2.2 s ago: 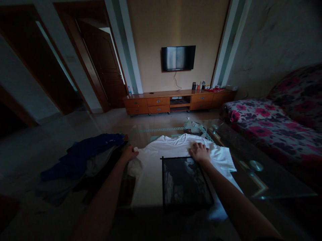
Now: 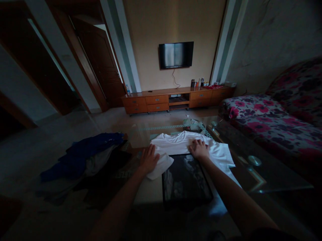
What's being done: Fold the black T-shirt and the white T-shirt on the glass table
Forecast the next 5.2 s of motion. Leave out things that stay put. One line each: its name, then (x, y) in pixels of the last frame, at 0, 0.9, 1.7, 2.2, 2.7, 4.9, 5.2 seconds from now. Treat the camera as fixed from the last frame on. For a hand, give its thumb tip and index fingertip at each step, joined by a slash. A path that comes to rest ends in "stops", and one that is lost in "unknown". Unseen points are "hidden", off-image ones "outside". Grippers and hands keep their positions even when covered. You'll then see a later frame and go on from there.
left hand: (159, 155)/(156, 146) (158, 163)/(157, 154) (163, 158)/(161, 149) stops
right hand: (190, 146)/(194, 142) (190, 146)/(194, 142) (211, 141)/(217, 138) unknown

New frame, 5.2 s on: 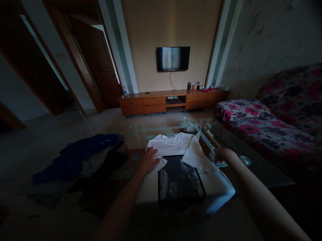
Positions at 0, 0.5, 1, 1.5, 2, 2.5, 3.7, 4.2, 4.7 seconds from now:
white T-shirt with black print: (179, 174) (178, 174) (178, 176) (172, 176) (166, 168) (165, 165) (164, 177) (164, 193) (163, 196)
left hand: (158, 159)/(157, 150) (158, 160)/(157, 150) (157, 150)/(157, 143) (152, 145)/(151, 139) (149, 136)/(148, 132) (142, 142)/(143, 140) (123, 224)/(119, 225) outside/(123, 233) (105, 235)/(118, 217)
right hand: (211, 161)/(213, 159) (184, 155)/(184, 147) (185, 148)/(186, 141) (177, 142)/(180, 136) (172, 134)/(174, 129) (179, 136)/(179, 133) unknown

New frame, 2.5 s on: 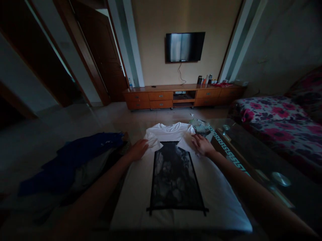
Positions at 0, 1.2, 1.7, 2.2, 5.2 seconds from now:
white T-shirt with black print: (175, 174) (176, 200) (180, 235) outside (180, 205)
left hand: (147, 145)/(149, 142) outside outside outside unknown

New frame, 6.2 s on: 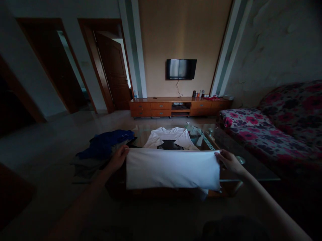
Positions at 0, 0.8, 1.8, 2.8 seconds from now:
right hand: (216, 152)/(218, 157) (199, 143)/(200, 144) (184, 162)/(185, 154) unknown

